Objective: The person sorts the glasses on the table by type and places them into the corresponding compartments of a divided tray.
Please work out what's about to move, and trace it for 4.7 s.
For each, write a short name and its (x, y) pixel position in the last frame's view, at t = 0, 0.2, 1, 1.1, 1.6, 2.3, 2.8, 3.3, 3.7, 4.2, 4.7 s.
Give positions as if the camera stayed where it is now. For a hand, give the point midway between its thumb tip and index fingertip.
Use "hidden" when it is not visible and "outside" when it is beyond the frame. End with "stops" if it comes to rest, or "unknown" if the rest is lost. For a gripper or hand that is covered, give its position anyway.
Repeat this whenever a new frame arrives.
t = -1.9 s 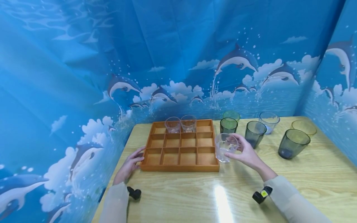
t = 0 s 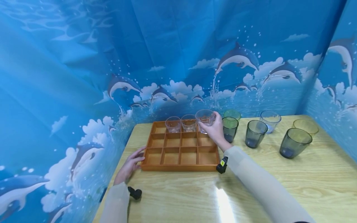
right hand: (206, 116) (206, 115) (206, 114) (206, 114) (207, 117) (205, 116) (204, 116) (210, 121) (216, 123) (223, 128) (231, 130)

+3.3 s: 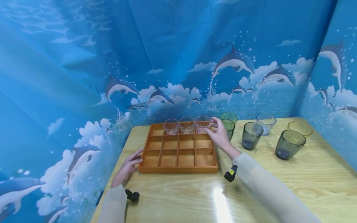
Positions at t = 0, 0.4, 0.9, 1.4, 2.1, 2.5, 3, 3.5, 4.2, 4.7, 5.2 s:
dark gray glass: (228, 129) (228, 129) (228, 129) (228, 129) (228, 129) (225, 131) (225, 131) (225, 132) (223, 134) (220, 132) (215, 131)
right hand: (208, 123) (213, 125) (220, 129) (228, 132) (230, 129) (228, 127) (226, 126) (226, 126) (223, 129) (221, 127) (215, 125)

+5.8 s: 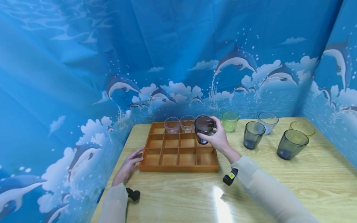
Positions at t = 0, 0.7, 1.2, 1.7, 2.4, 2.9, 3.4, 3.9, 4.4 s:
dark gray glass: (204, 129) (186, 131) (177, 129) (171, 130) (170, 134) stops
right hand: (204, 125) (185, 127) (176, 125) (170, 126) (169, 130) (169, 133) (173, 132) (178, 134) (184, 134)

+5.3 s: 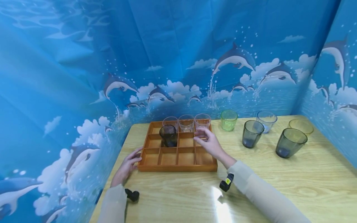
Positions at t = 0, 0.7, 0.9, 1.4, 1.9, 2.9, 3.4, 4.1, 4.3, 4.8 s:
right hand: (195, 134) (205, 136) (209, 136) (218, 137) (229, 139) (254, 139) (262, 133) (260, 129) (258, 128) (256, 128)

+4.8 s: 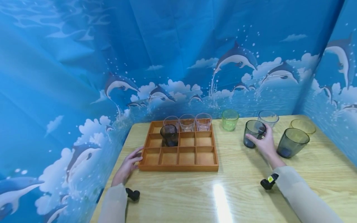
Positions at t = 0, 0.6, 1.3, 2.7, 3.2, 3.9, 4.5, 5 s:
dark gray glass: (254, 133) (253, 133) (249, 135) (233, 133) (226, 133) (217, 132) (205, 131) (194, 130)
right hand: (257, 128) (255, 127) (250, 129) (234, 128) (228, 127) (218, 126) (205, 125) (194, 125)

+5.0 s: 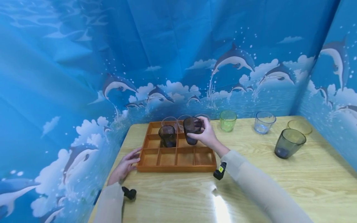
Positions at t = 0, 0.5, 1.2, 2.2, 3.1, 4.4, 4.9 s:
dark gray glass: (192, 131) (186, 131) (186, 133) stops
right hand: (192, 126) (186, 126) (185, 129) (186, 132) (192, 132) (210, 134) (219, 136)

